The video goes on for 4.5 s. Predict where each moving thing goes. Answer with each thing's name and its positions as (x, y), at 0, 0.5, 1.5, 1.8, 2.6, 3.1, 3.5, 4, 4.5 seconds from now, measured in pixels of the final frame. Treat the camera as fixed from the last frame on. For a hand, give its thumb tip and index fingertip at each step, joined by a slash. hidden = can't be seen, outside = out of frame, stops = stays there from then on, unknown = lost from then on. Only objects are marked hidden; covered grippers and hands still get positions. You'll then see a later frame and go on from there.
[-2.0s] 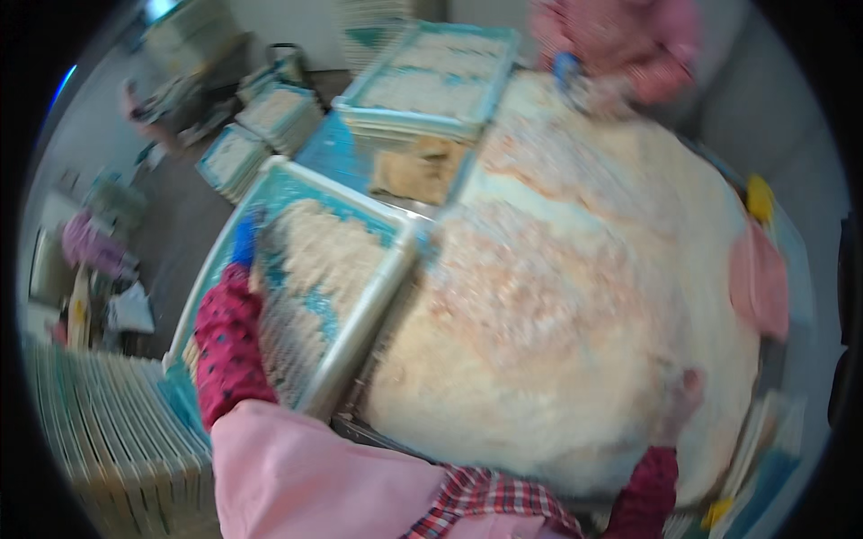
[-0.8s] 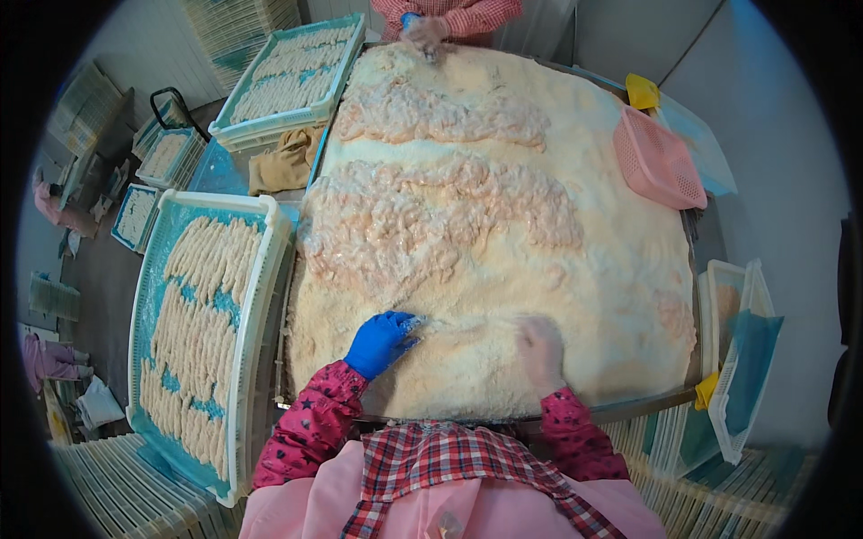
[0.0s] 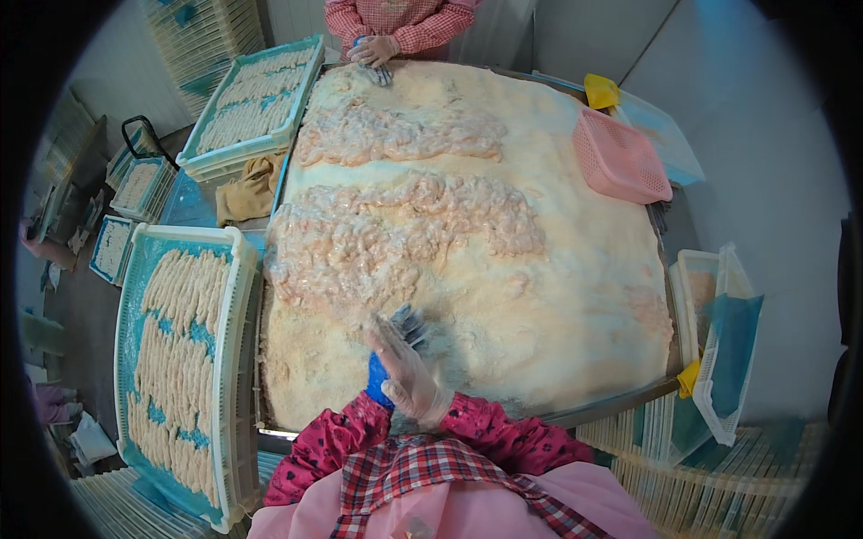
breaded chicken strip: (352, 329) (272, 333) hidden hidden hidden hidden hidden hidden hidden
breaded chicken strip: hidden hidden (530, 337) (446, 370) (457, 364) (427, 361) (375, 336) (298, 295) (222, 248)
left hand: (387, 336)/(402, 324) (244, 323)/(268, 298) (144, 342)/(145, 328) (393, 425)/(392, 372) (409, 376)/(420, 361) (430, 378)/(430, 359) (421, 370)/(436, 367) (424, 356)/(450, 347) (207, 235)/(224, 232)
right hand: (382, 387)/(365, 329) (566, 267)/(570, 263) (539, 348)/(536, 335) (473, 385)/(481, 353) (494, 370)/(495, 353) (498, 376)/(494, 358) (425, 371)/(428, 330) (426, 375)/(432, 322) (574, 312)/(577, 302)

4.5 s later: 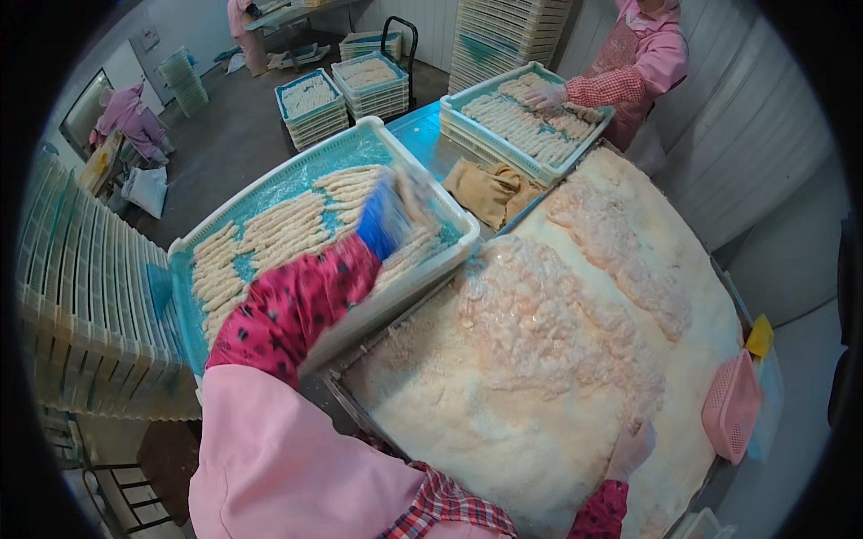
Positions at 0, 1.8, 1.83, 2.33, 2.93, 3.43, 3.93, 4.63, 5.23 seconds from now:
breaded chicken strip: hidden hidden hidden (532, 426) (508, 422) (484, 405) (507, 435) (516, 442) (525, 448)
left hand: (403, 180)/(417, 188) (524, 462)/(545, 447) (519, 453)/(538, 438) (482, 423)/(507, 408) (476, 413)/(488, 405) (476, 410)/(481, 401) (496, 441)/(506, 430) (526, 437)/(542, 434) (525, 422)/(538, 420)
right hand: (631, 426)/(639, 419) (580, 470)/(590, 459) (581, 471)/(593, 461) (555, 454)/(572, 441) (530, 444)/(533, 429) (579, 451)/(587, 437) (541, 468)/(545, 455) (543, 439)/(562, 414) (538, 440)/(559, 408)

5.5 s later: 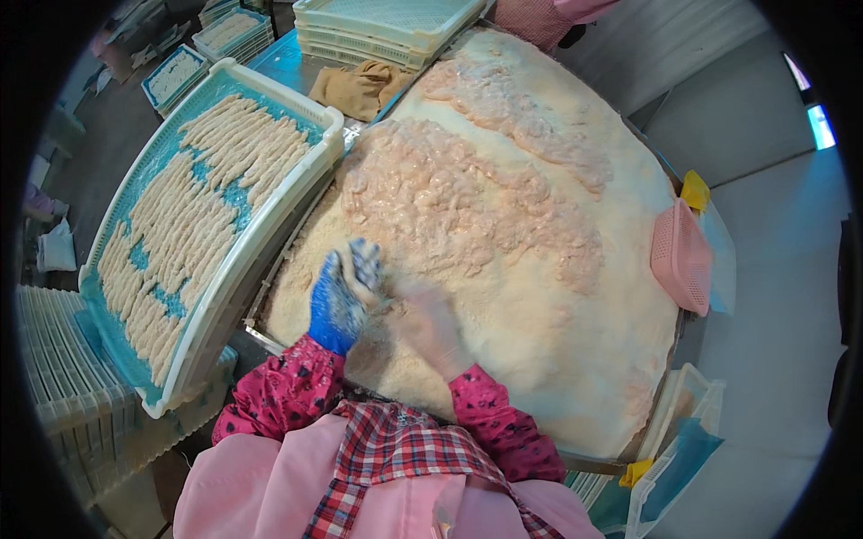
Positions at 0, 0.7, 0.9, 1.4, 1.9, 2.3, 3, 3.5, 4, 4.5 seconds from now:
breaded chicken strip: (356, 280) (410, 304) (344, 288) (339, 302) hidden hidden hidden hidden (219, 128) (212, 96)
left hand: (332, 253)/(363, 239) (401, 311)/(408, 295) (335, 271)/(352, 255) (324, 277)/(350, 265) (382, 261)/(383, 228) (432, 341)/(439, 273) (445, 327)/(455, 287) (430, 355)/(463, 282) (201, 107)/(229, 108) (204, 75)/(217, 85)
right hand: (407, 315)/(410, 284) (481, 337)/(485, 318) (425, 319)/(425, 296) (387, 314)/(376, 295) (423, 327)/(409, 283) (425, 366)/(444, 280) (445, 333)/(476, 285) (418, 359)/(456, 309) (462, 312)/(474, 285) (457, 311)/(456, 293)

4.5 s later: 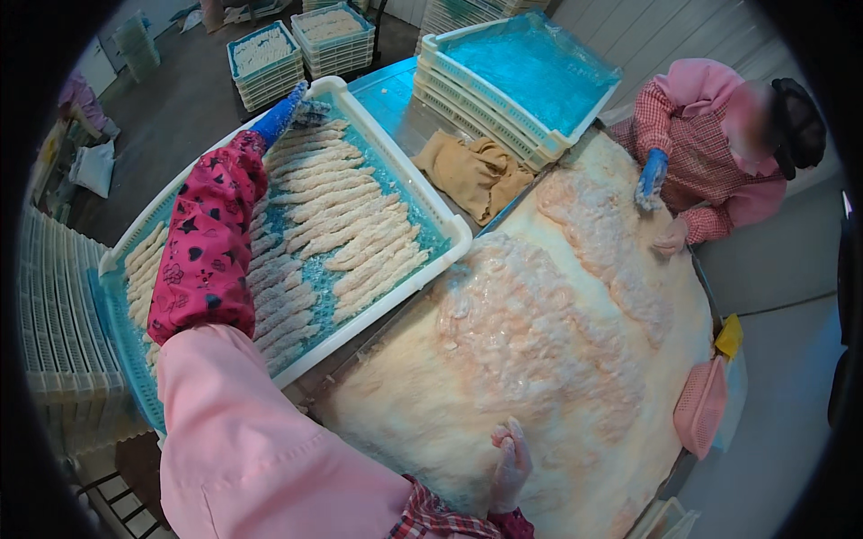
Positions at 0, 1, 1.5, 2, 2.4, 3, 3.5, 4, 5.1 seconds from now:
breaded chicken strip: (307, 115) (299, 155) hidden hidden hidden hidden hidden hidden hidden
breaded chicken strip: hidden hidden hidden hidden (455, 416) (448, 412) (432, 428) (494, 473) (411, 417)
left hand: (303, 83)/(313, 98) (211, 353)/(232, 330) (335, 411)/(357, 384) (500, 474)/(516, 467) (453, 425)/(463, 406) (450, 419)/(459, 404) (444, 412)/(457, 401) (479, 439)/(510, 421) (430, 388)/(436, 402)
right hand: (508, 442)/(511, 423) (397, 371)/(398, 367) (467, 436)/(466, 428) (569, 480)/(572, 479) (516, 452)/(518, 441) (499, 461)/(510, 452) (512, 457)/(517, 449) (476, 486)/(491, 461) (513, 457)/(513, 451)

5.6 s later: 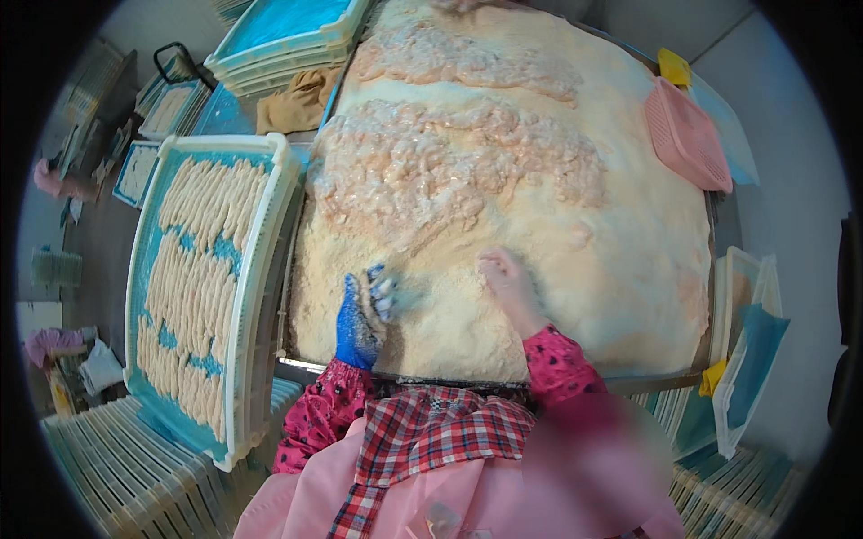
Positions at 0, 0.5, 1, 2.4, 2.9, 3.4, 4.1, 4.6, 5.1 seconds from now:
breaded chicken strip: (369, 302) hidden hidden (450, 296) (450, 269) (407, 300) (176, 180) hidden hidden
breaded chicken strip: hidden hidden hidden hidden hidden hidden hidden (501, 258) (495, 285)
left hand: (349, 276)/(380, 267) (445, 316)/(440, 257) (450, 315)/(474, 255) (451, 275)/(455, 245) (439, 279)/(450, 246) (387, 263)/(421, 253) (169, 165)/(178, 165) (176, 204)/(192, 188) (367, 320)/(378, 282)
right hand: (482, 267)/(479, 259) (445, 317)/(439, 255) (457, 353)/(478, 265) (472, 309)/(496, 245) (437, 301)/(455, 249) (470, 197)/(485, 158) (557, 170)/(556, 161) (529, 281)/(526, 267) (509, 292)/(520, 266)

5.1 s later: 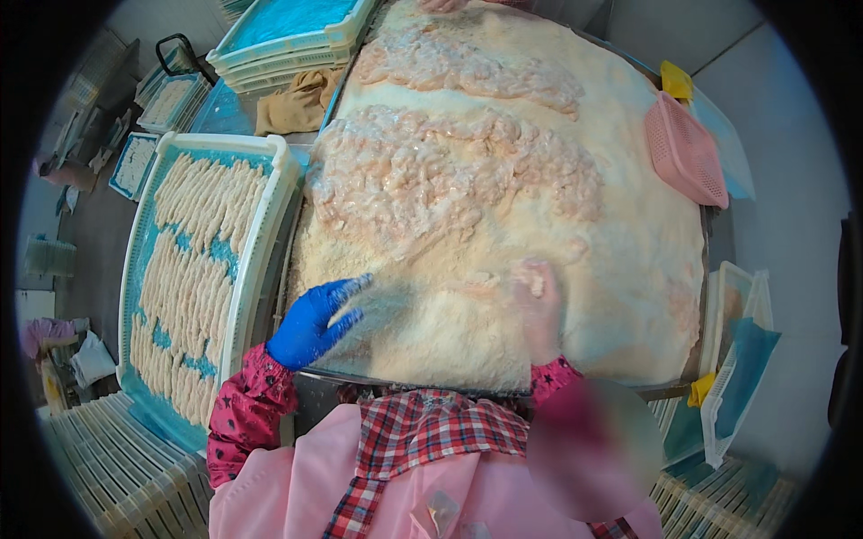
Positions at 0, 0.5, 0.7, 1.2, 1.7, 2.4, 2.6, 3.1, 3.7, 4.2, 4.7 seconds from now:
breaded chicken strip: (483, 284) (461, 292) (458, 287) (436, 274) (426, 280) (153, 278) (155, 265) hidden hidden hidden hidden
breaded chicken strip: hidden hidden hidden hidden hidden hidden hidden hidden (444, 286) (408, 300) (441, 309)
left hand: (357, 316)/(368, 279) (425, 313)/(435, 288) (417, 320)/(426, 286) (432, 286)/(433, 273) (408, 276)/(429, 261) (132, 264)/(146, 259) (130, 256)/(144, 253) (135, 309)/(138, 295) (431, 301)/(431, 284) (384, 278)/(401, 257) (410, 289)/(421, 256)
right hand: (496, 291)/(508, 266) (489, 302)/(490, 271) (524, 291)/(525, 273) (507, 294)/(507, 274) (461, 290)/(458, 251) (502, 275)/(499, 258) (407, 293)/(389, 272) (504, 272)/(503, 254) (495, 290)/(489, 271) (475, 296)/(469, 275) (431, 305)/(423, 265)

